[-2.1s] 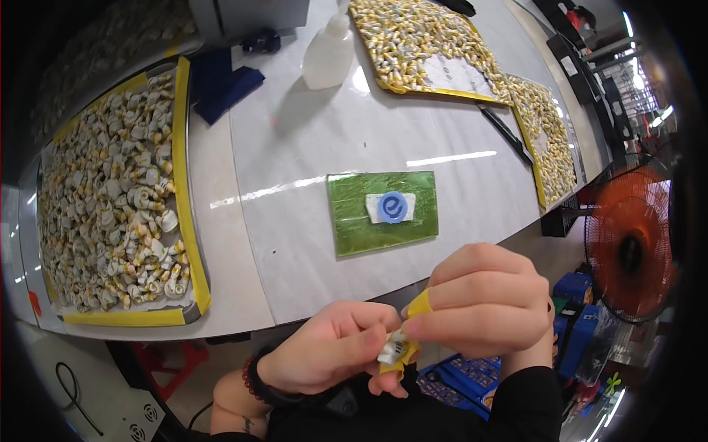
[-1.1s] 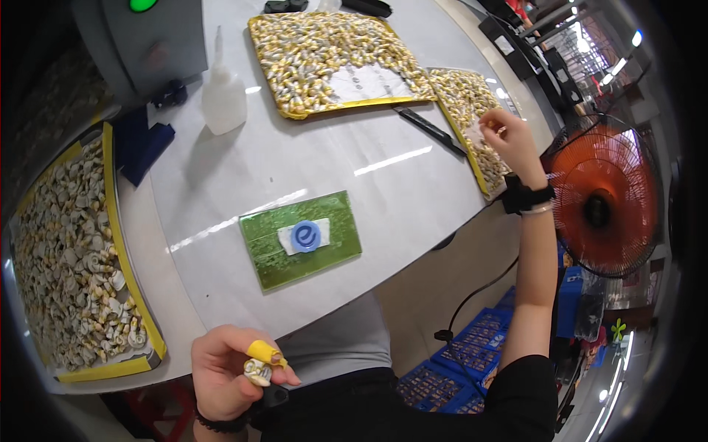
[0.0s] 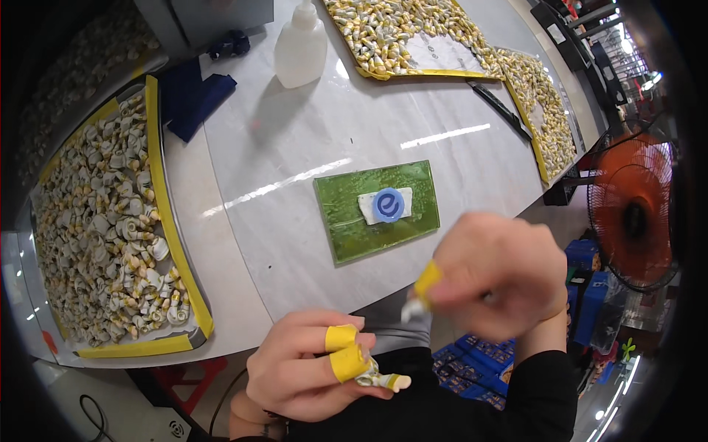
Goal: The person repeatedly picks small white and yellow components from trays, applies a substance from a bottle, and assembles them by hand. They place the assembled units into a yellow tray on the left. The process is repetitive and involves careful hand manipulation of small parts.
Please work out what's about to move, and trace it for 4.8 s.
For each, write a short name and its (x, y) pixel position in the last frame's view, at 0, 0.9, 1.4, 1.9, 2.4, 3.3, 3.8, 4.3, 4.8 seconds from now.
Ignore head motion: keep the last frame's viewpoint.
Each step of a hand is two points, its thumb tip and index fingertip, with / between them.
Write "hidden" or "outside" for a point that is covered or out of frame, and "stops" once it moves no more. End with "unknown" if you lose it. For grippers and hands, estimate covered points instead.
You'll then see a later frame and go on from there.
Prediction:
white and gold figurine body: (368, 373) (398, 371) (387, 357) (394, 362) (402, 365) hidden hidden hidden hidden
small white and gold figurine limb: (394, 382) (419, 374) (412, 371) (400, 370) (408, 373) hidden hidden hidden hidden
small white and gold figurine limb: (413, 311) (412, 357) (410, 352) (409, 379) (419, 382) hidden hidden hidden hidden
left hand: (385, 379)/(358, 351) (408, 378)/(393, 359) (403, 358)/(382, 342) (393, 372)/(386, 348) (402, 378)/(393, 354) (130, 345)/(104, 307) (92, 90)/(87, 65) (88, 336)/(92, 289) (350, 387)/(366, 357)
right hand: (429, 291)/(426, 287) (425, 351)/(432, 350) (425, 349)/(426, 343) (413, 378)/(413, 360) (422, 384)/(421, 362) (465, 302)/(463, 273) (530, 265)/(523, 253) (505, 64)/(507, 57) (471, 47)/(472, 44)

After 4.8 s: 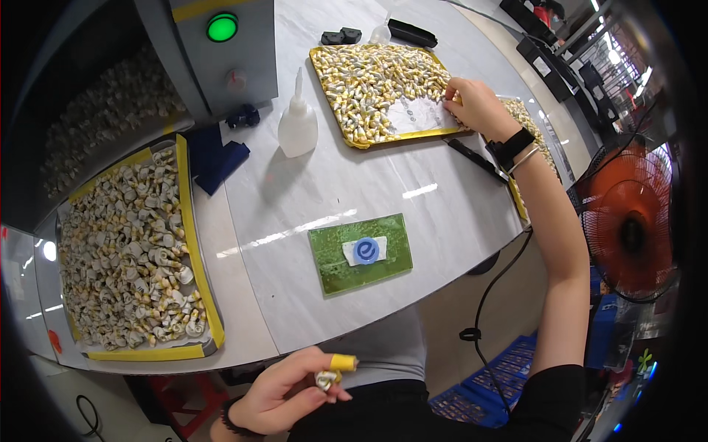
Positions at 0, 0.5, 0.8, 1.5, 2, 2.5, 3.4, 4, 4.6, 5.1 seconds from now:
white and gold figurine body: (326, 380) (319, 388) (312, 374) (324, 378) (353, 368) (359, 377) (368, 371) (380, 368) stops
small white and gold figurine limb: hidden hidden (384, 259) hidden hidden hidden (372, 355) (377, 350) (377, 355) (381, 369)
left hand: (332, 397)/(347, 372) (337, 409)/(341, 367) (323, 389)/(333, 347) (320, 398)/(332, 350) (327, 357)/(355, 368) (341, 357)/(358, 373) (346, 343)/(377, 373) (359, 342)/(398, 359) (357, 353)/(382, 366) (384, 384)/(366, 347)
right hand: (451, 102)/(452, 99) (427, 197)/(425, 190) (408, 256)/(393, 247) (406, 254)/(388, 251) (362, 341)/(358, 344) (365, 351)/(356, 353) (377, 341)/(379, 340) (389, 344)/(382, 330) (392, 346)/(379, 338) (396, 365)/(393, 361)

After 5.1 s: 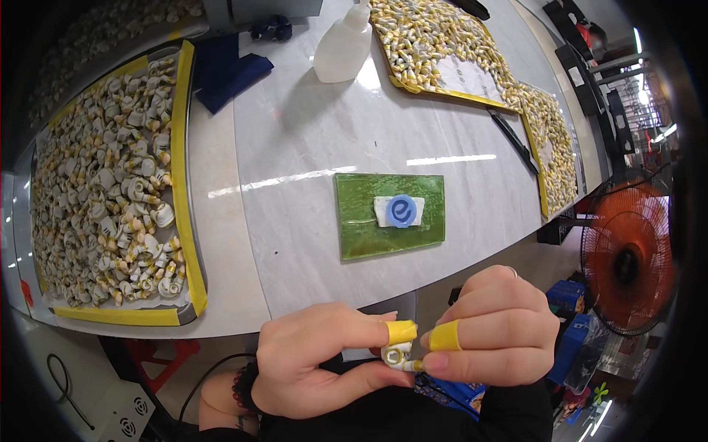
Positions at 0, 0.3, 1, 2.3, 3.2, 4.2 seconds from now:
white and gold figurine body: (395, 356) (397, 368) (331, 339) (334, 344) (352, 361) (351, 351)
small white and gold figurine limb: (413, 366) (417, 375) (345, 352) (357, 358) (378, 372) (338, 370)
small white and gold figurine limb: hidden hidden hidden hidden (379, 349) (357, 376)
left hand: (403, 379)/(387, 331) (407, 376)/(390, 345) (345, 376)/(333, 316) (350, 381)/(320, 312) (378, 374)/(353, 343) (348, 370)/(345, 323)
right hand: (430, 360)/(431, 357) (433, 374)/(430, 370) (553, 165)/(551, 154) (433, 223)/(419, 212) (405, 346)/(404, 338) (401, 363)/(398, 342)

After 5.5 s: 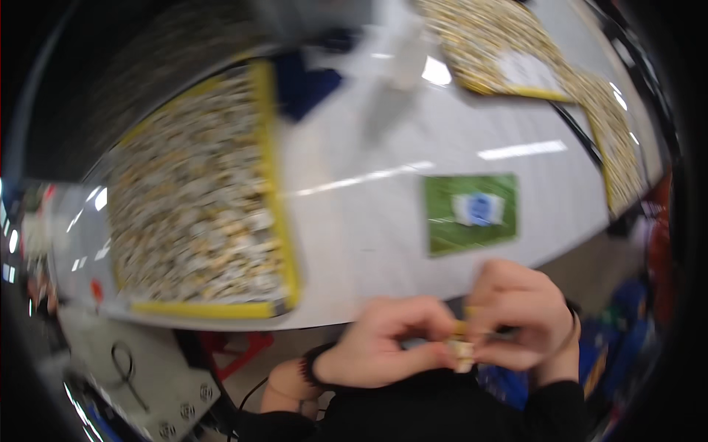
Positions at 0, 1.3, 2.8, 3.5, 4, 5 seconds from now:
left hand: (453, 352)/(454, 343) (304, 122)/(296, 113) (237, 326)/(261, 299) (254, 333)/(261, 307) (265, 339)/(253, 304) (247, 245)/(261, 236)
right hand: (463, 353)/(468, 339) (546, 220)/(539, 231) (568, 216)/(558, 223) (566, 206)/(556, 213) (567, 208)/(555, 218) (561, 229)/(552, 242)

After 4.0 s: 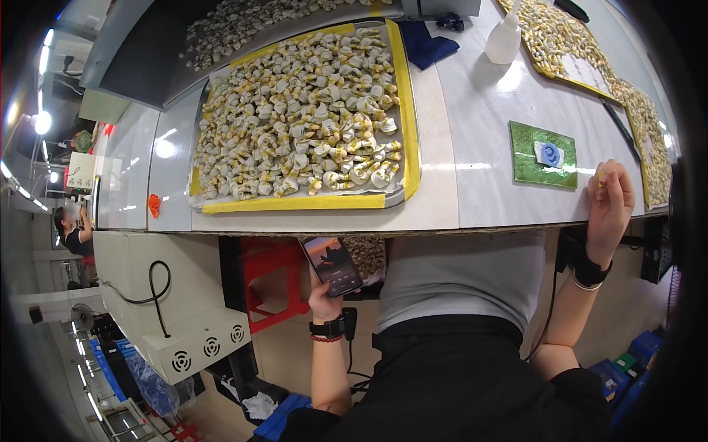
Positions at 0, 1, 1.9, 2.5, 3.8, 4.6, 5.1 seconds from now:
left hand: (326, 284)/(320, 250) (324, 197)/(337, 193) (365, 157)/(365, 159) (361, 172)/(358, 171) unknown
right hand: (611, 172)/(602, 182) (607, 183)/(601, 199) (588, 187)/(588, 199) (589, 188)/(590, 198) (586, 190)/(588, 203) (589, 192)/(590, 201) (635, 144)/(631, 113)

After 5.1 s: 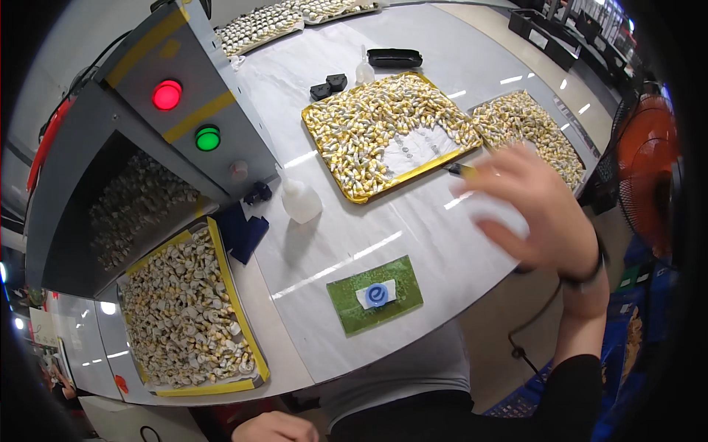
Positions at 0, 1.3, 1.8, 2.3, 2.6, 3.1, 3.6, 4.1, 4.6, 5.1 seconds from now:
white and gold figurine body: hidden (338, 415) (349, 381) (351, 371) (354, 379) (366, 379) (381, 380) (386, 381) (383, 382) (360, 372)
small white and gold figurine limb: hidden hidden hidden hidden hidden hidden (367, 370) (376, 378) (384, 386) (374, 379)
left hand: outside (328, 425)/(355, 407) (327, 391)/(367, 370) (338, 376)/(364, 361) (337, 392)/(368, 365) (341, 377)/(385, 370) (361, 361)/(394, 376) (369, 367)/(396, 374) (394, 396)/(384, 365) (374, 388)/(368, 359)
right hand: (488, 219)/(471, 193) (419, 135)/(409, 119) (411, 121)/(408, 119) (424, 286)/(397, 278) (421, 279)/(397, 275) (417, 294)/(395, 289) (390, 364)/(374, 357) (399, 364)/(379, 355) (403, 382)/(387, 380) (548, 154)/(541, 141)

